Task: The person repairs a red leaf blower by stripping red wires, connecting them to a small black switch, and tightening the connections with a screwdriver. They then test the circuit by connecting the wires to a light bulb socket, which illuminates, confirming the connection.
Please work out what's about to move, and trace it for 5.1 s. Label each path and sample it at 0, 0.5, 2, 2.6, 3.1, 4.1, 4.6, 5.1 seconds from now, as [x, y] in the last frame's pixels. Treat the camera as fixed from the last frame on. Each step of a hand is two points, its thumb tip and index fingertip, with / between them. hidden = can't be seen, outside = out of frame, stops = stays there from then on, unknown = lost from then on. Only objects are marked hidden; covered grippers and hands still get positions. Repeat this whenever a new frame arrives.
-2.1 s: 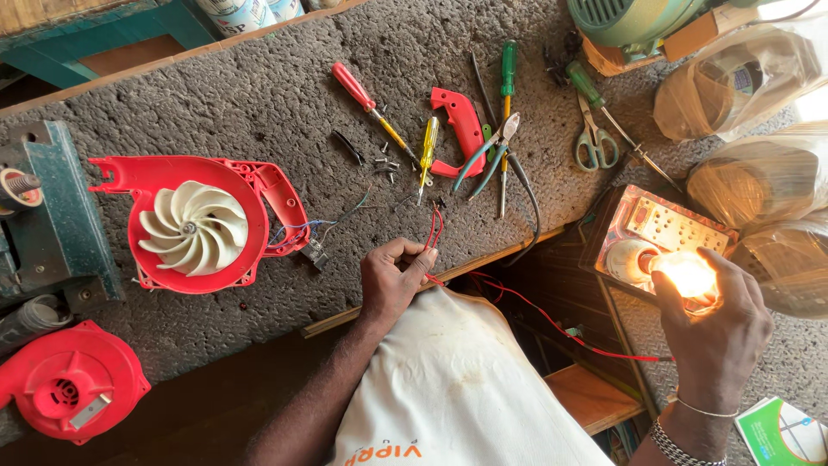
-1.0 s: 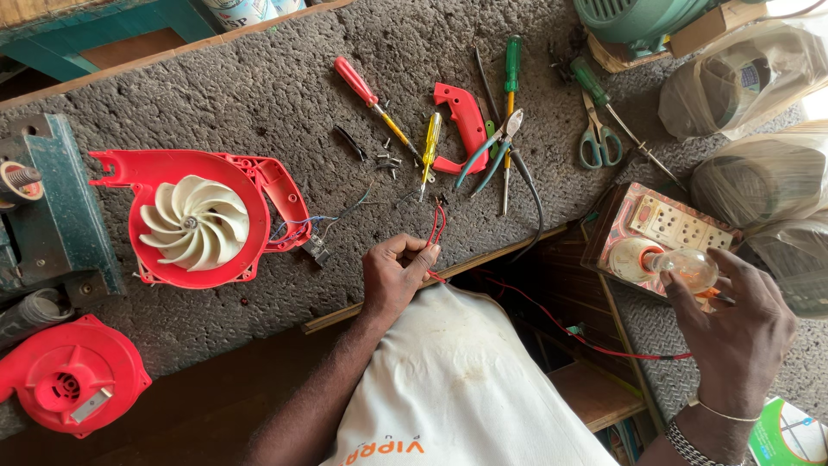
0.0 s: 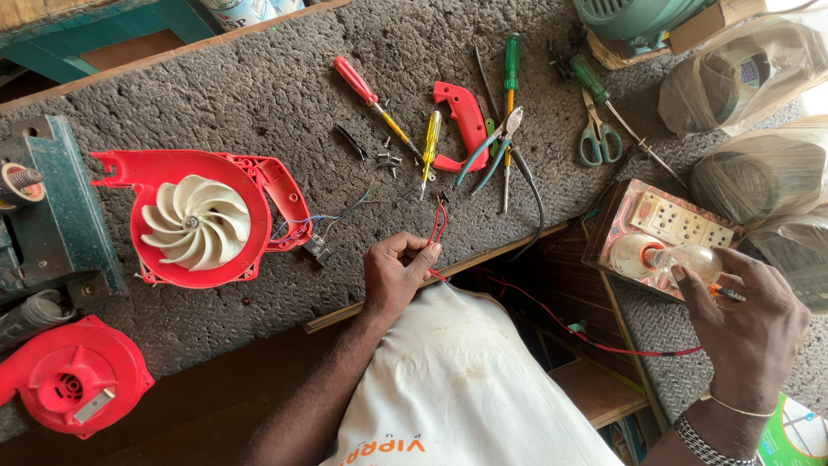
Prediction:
red test lead wires: [436, 236] [436, 234] [413, 230] [423, 238] [422, 235] [415, 231] [411, 229] [404, 228]
left hand: [436, 246]/[432, 251] [435, 245]/[431, 251] [413, 241]/[411, 249] [393, 233]/[386, 238] stops
right hand: [681, 271]/[717, 262] [678, 267]/[712, 256] [422, 224]/[419, 229] [429, 196]/[424, 187] [419, 195]/[416, 188] [406, 195]/[405, 191] [406, 202]/[405, 195] [400, 222]/[397, 209]

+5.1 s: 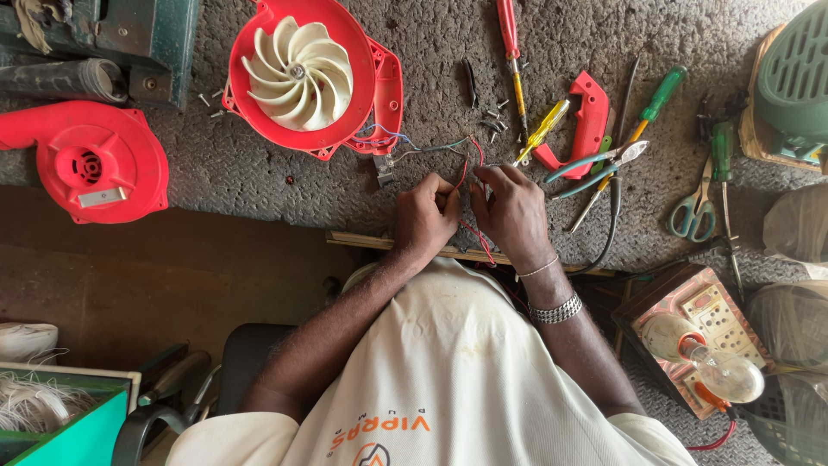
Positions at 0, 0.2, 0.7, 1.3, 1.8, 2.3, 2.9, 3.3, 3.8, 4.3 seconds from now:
red test lead wires: [471, 194] [467, 190] [464, 187] [463, 180] stops
right hand: [473, 186]/[478, 173] [469, 194]/[472, 174] [469, 192]/[473, 177] [467, 199]/[459, 179] [463, 200]/[458, 179] [463, 208]/[458, 179] stops

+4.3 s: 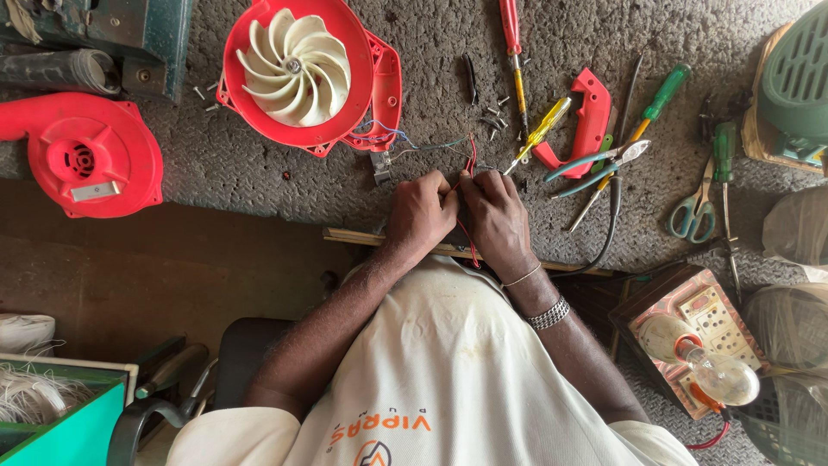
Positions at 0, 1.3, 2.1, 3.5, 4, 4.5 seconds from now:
left hand: [454, 190]/[444, 195] [451, 204]/[441, 202] [449, 202]/[439, 202] [449, 203]/[439, 200] [378, 192]/[358, 166] [383, 194]/[364, 157]
right hand: [464, 206]/[462, 173] [467, 213]/[458, 184] [466, 211]/[456, 185] stops

